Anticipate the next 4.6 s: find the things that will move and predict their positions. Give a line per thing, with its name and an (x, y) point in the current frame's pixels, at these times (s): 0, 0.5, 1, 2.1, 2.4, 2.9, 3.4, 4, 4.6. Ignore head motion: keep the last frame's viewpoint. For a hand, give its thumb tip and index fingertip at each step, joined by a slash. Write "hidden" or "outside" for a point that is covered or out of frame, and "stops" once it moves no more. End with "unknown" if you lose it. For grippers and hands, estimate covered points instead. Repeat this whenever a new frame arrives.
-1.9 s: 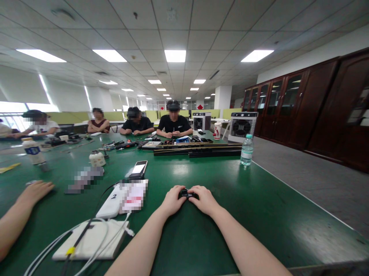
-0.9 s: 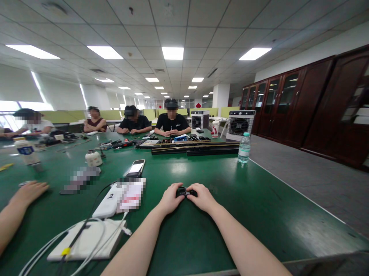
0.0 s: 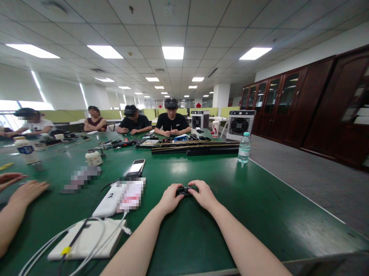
right hand: (190, 190)/(187, 186) (195, 182)/(193, 177) (200, 177)/(198, 175) (197, 179)/(197, 176) (193, 182)/(192, 179) (188, 194)/(185, 192) (189, 197)/(185, 192) (189, 197)/(185, 193) (191, 187)/(189, 182)

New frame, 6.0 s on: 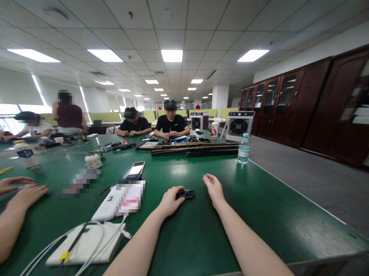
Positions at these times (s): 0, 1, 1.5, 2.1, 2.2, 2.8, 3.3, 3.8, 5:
right hand: (204, 176)/(205, 175) (190, 189)/(189, 184) (188, 198)/(184, 194) (188, 199)/(184, 194) (188, 200)/(184, 195) (191, 199)/(186, 192) (190, 199)/(186, 192) (189, 199)/(186, 195) (196, 182)/(197, 177)

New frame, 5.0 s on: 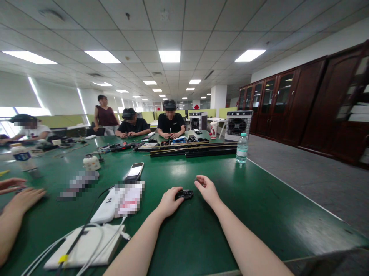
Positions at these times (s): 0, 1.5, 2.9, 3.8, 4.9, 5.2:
right hand: (195, 182)/(195, 177) (190, 187)/(190, 183) (188, 196)/(184, 194) stops

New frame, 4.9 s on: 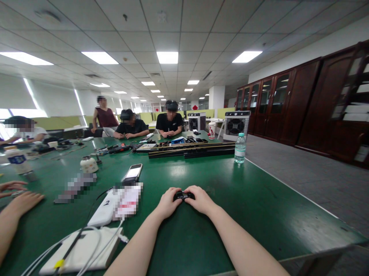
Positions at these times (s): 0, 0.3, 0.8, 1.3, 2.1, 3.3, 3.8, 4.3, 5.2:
right hand: (187, 200)/(183, 194) (187, 200)/(184, 195) (188, 192)/(186, 188) (192, 185)/(191, 181) (196, 182)/(195, 179) (186, 198)/(183, 195) stops

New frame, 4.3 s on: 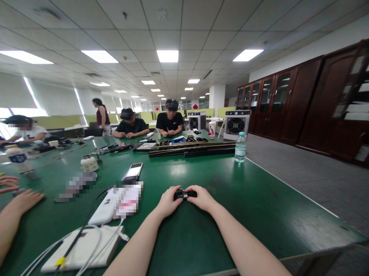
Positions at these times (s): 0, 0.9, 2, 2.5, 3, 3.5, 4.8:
right hand: (189, 199)/(184, 193) (186, 199)/(183, 194) (191, 185)/(191, 180) (195, 181)/(194, 178) (196, 180)/(195, 177) (189, 185)/(188, 182) (188, 200)/(184, 193)

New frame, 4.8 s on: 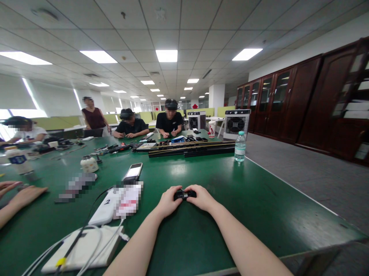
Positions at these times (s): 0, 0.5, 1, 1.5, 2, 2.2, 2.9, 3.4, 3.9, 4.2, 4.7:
right hand: (188, 199)/(184, 192) (188, 198)/(183, 192) (186, 200)/(183, 195) (187, 193)/(185, 189) (192, 184)/(191, 181) (193, 182)/(193, 179) (192, 181)/(193, 178) (188, 185)/(188, 182) (187, 190)/(185, 186) (186, 196)/(183, 192) (186, 200)/(183, 195)

